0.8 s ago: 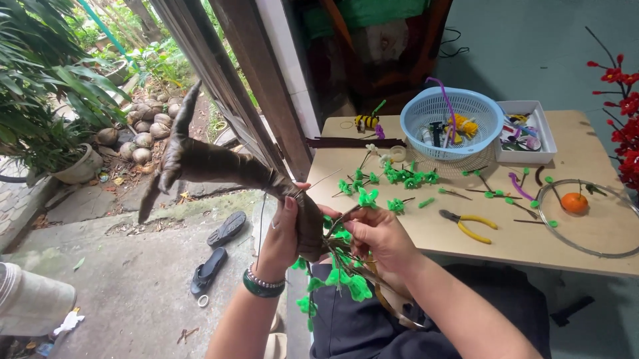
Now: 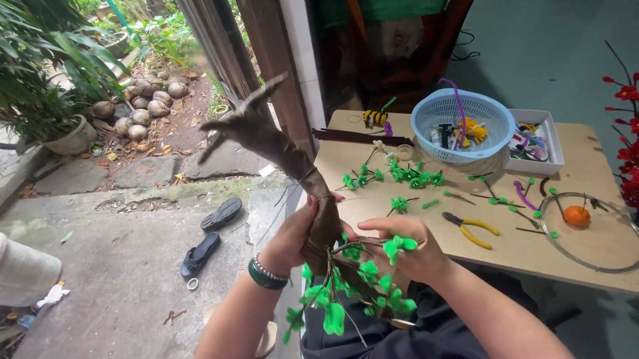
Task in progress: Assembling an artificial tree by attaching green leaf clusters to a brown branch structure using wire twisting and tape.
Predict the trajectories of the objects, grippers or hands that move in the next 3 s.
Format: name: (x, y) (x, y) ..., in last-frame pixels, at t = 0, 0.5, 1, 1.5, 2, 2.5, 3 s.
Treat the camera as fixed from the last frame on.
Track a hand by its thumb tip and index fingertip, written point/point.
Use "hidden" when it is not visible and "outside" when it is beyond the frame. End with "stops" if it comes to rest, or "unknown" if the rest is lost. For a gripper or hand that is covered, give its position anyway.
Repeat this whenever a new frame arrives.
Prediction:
brown artificial tree with green leaves: (323, 207) (328, 190) (334, 180) (345, 223) (332, 221) (338, 199) (340, 215)
roll of brown floral tape: (401, 322) (374, 318) (379, 319) (376, 318) stops
left hand: (310, 196)/(342, 199) (340, 190)/(344, 185) (344, 172)/(373, 160) (349, 204)/(359, 243) (316, 221)/(314, 201) (329, 199)/(311, 165) (325, 179)/(335, 162)
right hand: (364, 249)/(359, 227) (362, 228)/(358, 218) (366, 210)/(366, 205) (376, 222)/(365, 222) (380, 203)/(373, 196) (399, 188)/(373, 182) (380, 189)/(375, 194)

